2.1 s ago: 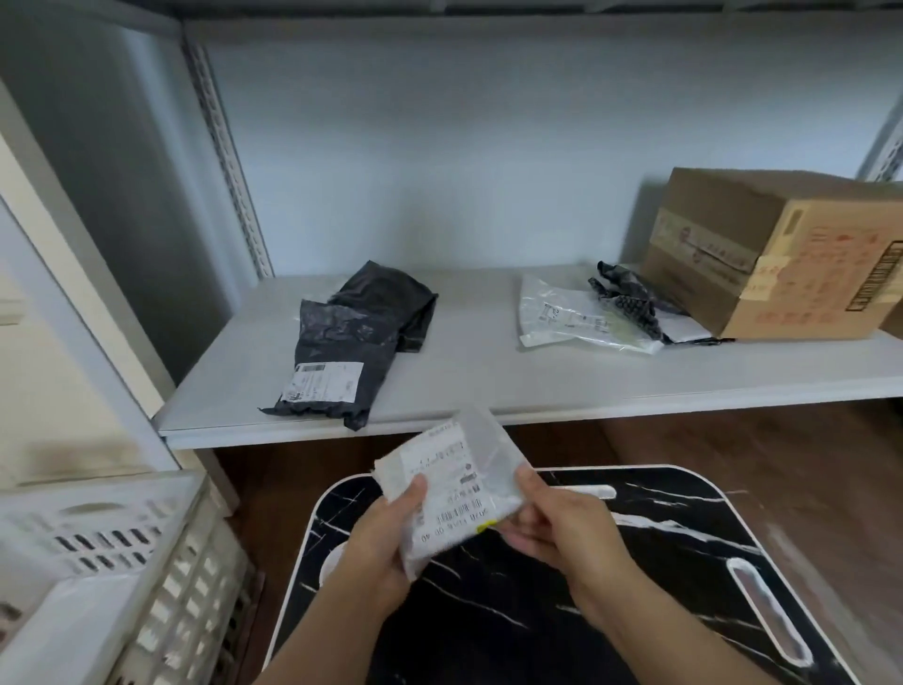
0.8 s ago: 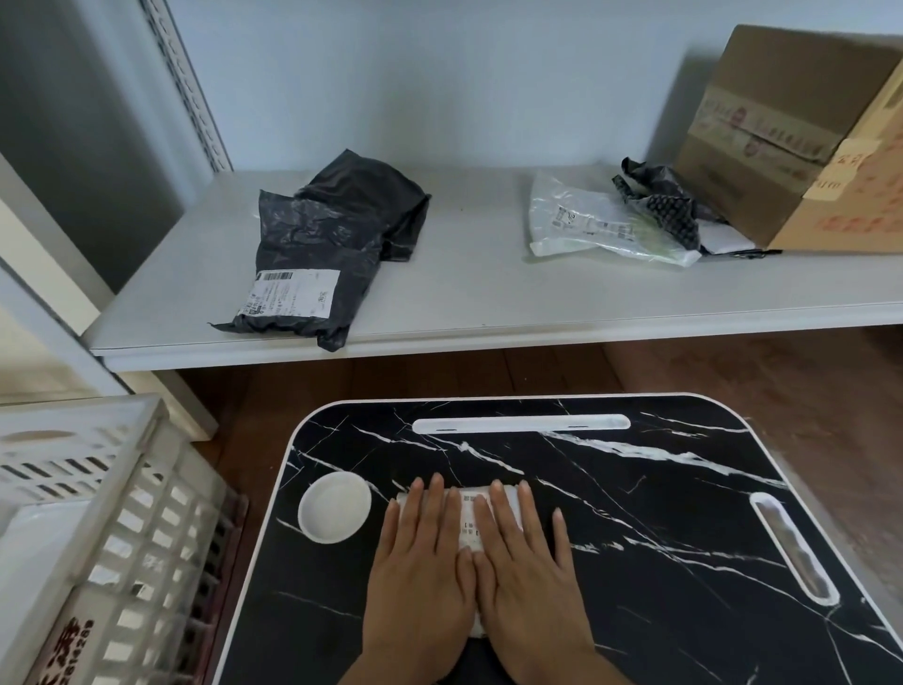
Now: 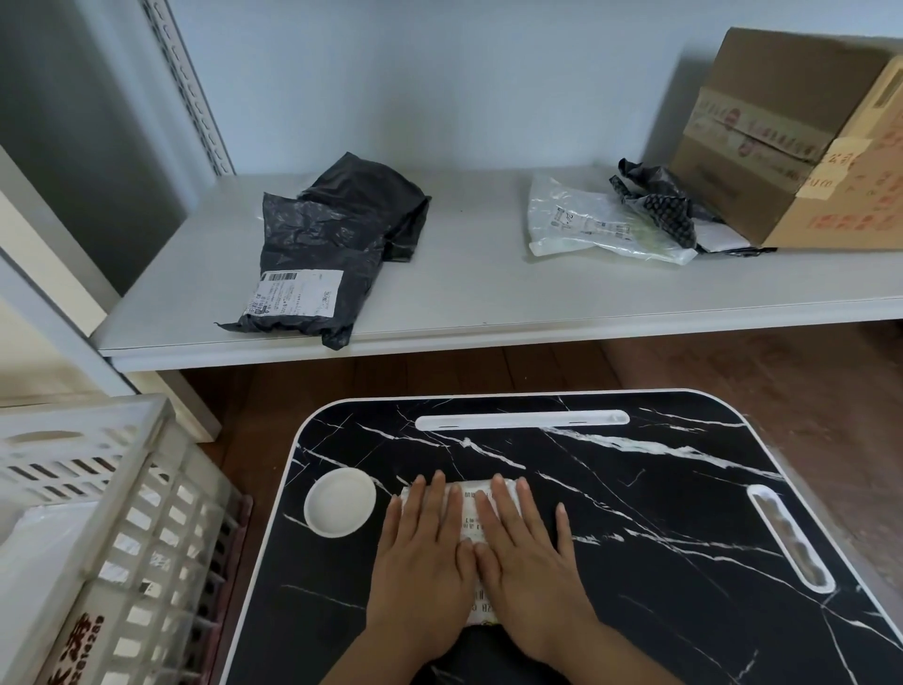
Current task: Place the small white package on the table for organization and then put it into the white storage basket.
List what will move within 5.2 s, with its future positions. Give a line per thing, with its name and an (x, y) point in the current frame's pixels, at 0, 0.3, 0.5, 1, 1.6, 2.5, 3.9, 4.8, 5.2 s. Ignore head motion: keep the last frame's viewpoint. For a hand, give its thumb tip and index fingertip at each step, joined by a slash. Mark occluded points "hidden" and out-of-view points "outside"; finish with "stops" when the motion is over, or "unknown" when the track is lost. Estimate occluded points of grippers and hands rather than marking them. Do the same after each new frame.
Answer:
small white package: (470, 548) (475, 601) (473, 510) (492, 504) (498, 512) (501, 536) (480, 548) (481, 549) (482, 566)
left hand: (466, 526)/(451, 499) (473, 559)/(437, 524) (457, 511)/(458, 487) (476, 523)/(475, 485) (517, 529)/(502, 478) (487, 558)/(466, 526) (485, 535)/(470, 497) (483, 538)/(469, 500) (437, 537)/(407, 516)
right hand: (478, 529)/(481, 490) (519, 533)/(543, 518) (516, 533)/(525, 532) (513, 559)/(501, 506) (524, 509)/(511, 483) (549, 481)/(533, 498) (499, 536)/(496, 494) (509, 558)/(528, 509) (513, 553)/(549, 538)

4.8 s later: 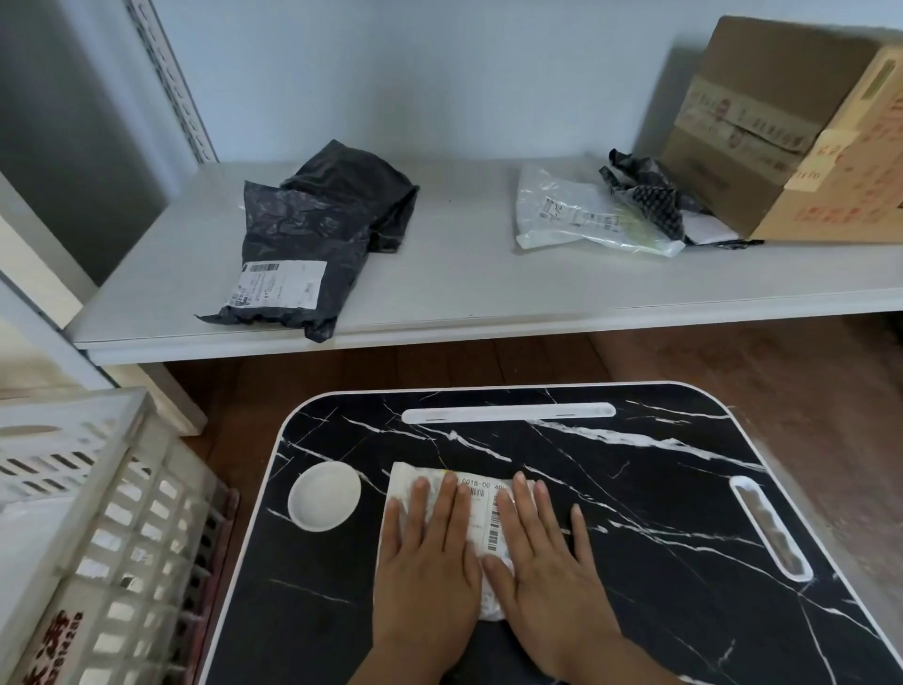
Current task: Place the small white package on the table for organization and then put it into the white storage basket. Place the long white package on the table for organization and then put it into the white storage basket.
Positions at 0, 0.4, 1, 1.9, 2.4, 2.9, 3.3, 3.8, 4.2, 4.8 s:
small white package: (466, 541) (466, 558) (39, 540) outside outside outside outside hidden hidden hidden
left hand: (468, 530)/(454, 492) (422, 529)/(392, 509) (104, 484)/(132, 463) outside unknown
right hand: (494, 549)/(513, 501) (497, 545)/(534, 529) (243, 453)/(273, 442) outside unknown

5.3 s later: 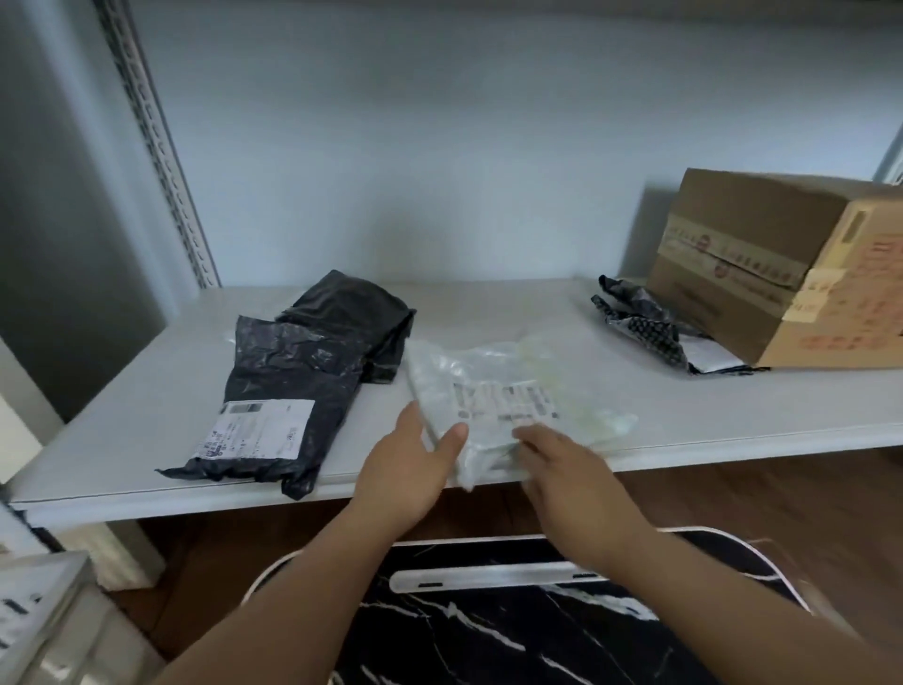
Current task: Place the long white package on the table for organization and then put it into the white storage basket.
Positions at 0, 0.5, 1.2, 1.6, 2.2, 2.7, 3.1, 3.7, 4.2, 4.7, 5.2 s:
long white package: (505, 404) (476, 580) (480, 596) (499, 630) (506, 613) (525, 649) (504, 651) (494, 633) outside outside outside
left hand: (465, 416)/(428, 391) outside (394, 682)/(382, 642) (362, 669)/(360, 639) (405, 629)/(398, 675) (419, 670)/(397, 650) outside outside outside outside outside
right hand: (529, 485)/(507, 449) outside outside (625, 654)/outside (577, 673)/(598, 585) (577, 674)/outside outside outside outside outside outside/(452, 627)

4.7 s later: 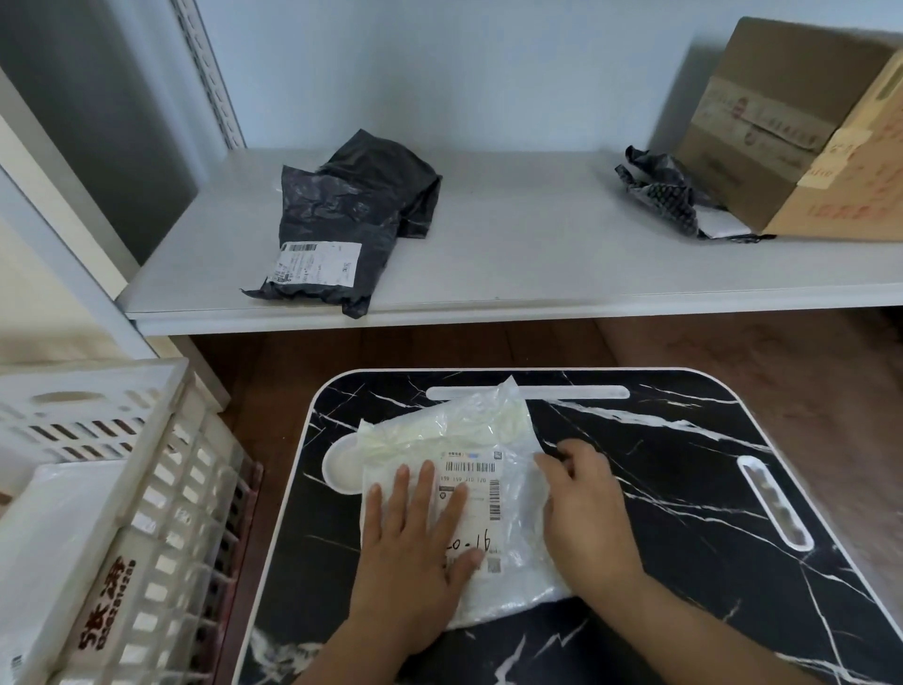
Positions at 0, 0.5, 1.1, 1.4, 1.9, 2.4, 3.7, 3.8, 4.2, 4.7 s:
long white package: (459, 508) (454, 513) (456, 505) (453, 507) (448, 509) (454, 510) (456, 504) (450, 503) (446, 506) (113, 428)
left hand: (474, 542)/(453, 494) (444, 491)/(421, 449) (441, 458)/(424, 427) (435, 463)/(423, 420) (448, 533)/(435, 500) (452, 535)/(441, 498) (412, 454)/(396, 412) (371, 460)/(341, 438) (338, 451)/(342, 464) outside/(4, 353)
right hand: (540, 471)/(533, 452) (457, 473)/(479, 414) (448, 456)/(454, 406) (458, 470)/(476, 431) (465, 530)/(480, 476) (466, 536)/(487, 499) (484, 476)/(488, 422) (506, 462)/(518, 418) (537, 411)/(527, 455) (333, 321)/(311, 369)

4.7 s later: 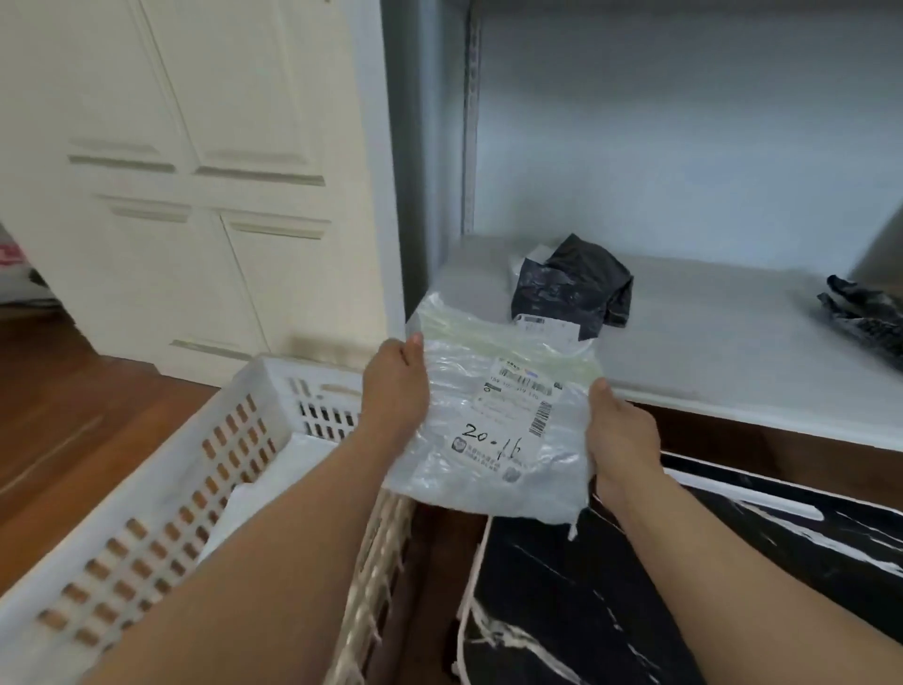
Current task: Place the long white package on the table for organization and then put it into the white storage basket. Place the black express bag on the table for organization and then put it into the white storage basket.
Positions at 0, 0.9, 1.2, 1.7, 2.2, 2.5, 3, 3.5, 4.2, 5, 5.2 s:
long white package: (494, 417) (248, 588) (258, 631) (265, 633) (265, 634) (269, 657) hidden hidden hidden hidden hidden
black express bag: (556, 304) (556, 304) (556, 304) (556, 304) (556, 304) (556, 304) (556, 304) (536, 318) (649, 491) (653, 569) (687, 572)
left hand: (410, 327)/(417, 360) (186, 574)/(187, 559) (205, 622)/(213, 604) outside/(267, 604) outside/(278, 585) (281, 588)/(269, 557) (417, 399)/(403, 383) (560, 341)/(541, 327) (602, 430)/(618, 408) (589, 465)/(573, 429) (695, 511)/(692, 455)
right hand: (595, 381)/(573, 411) (313, 569)/(304, 583) (315, 593)/(317, 606) (305, 605)/(306, 598) (306, 599)/(309, 586) (311, 556)/(304, 540) (468, 418)/(474, 408) (672, 422)/(669, 403) (736, 458)/(722, 464) (777, 548)/(775, 562) (788, 547)/(790, 562)

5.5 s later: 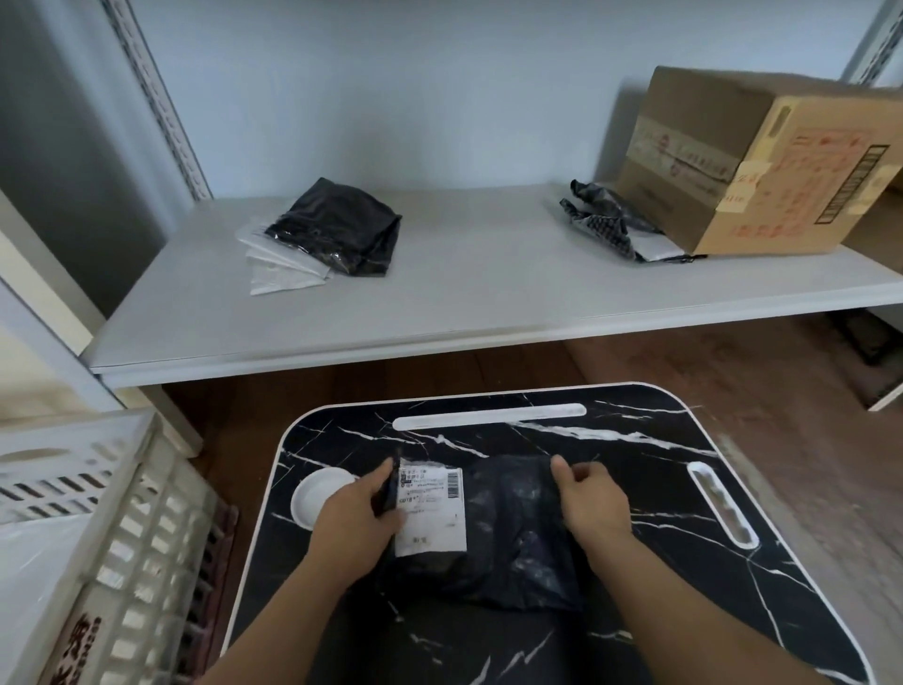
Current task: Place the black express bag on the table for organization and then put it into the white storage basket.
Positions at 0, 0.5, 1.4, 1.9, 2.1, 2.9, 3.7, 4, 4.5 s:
black express bag: (483, 530) (502, 516) (508, 533) (510, 537) (503, 532) (492, 537) stops
left hand: (405, 497)/(384, 444) (438, 526)/(425, 447) (471, 512)/(453, 452) (472, 509)/(454, 456) (461, 499)/(447, 449) (481, 511)/(466, 484) (458, 513)/(449, 460) (474, 560)/(464, 499) (427, 495)/(400, 450)
right hand: (552, 454)/(568, 470) (490, 464)/(495, 443) (442, 546)/(452, 477) (443, 544)/(456, 480) (458, 502)/(456, 461) (488, 514)/(490, 487) (501, 508)/(496, 456) (469, 588)/(472, 494) (478, 527)/(499, 453)

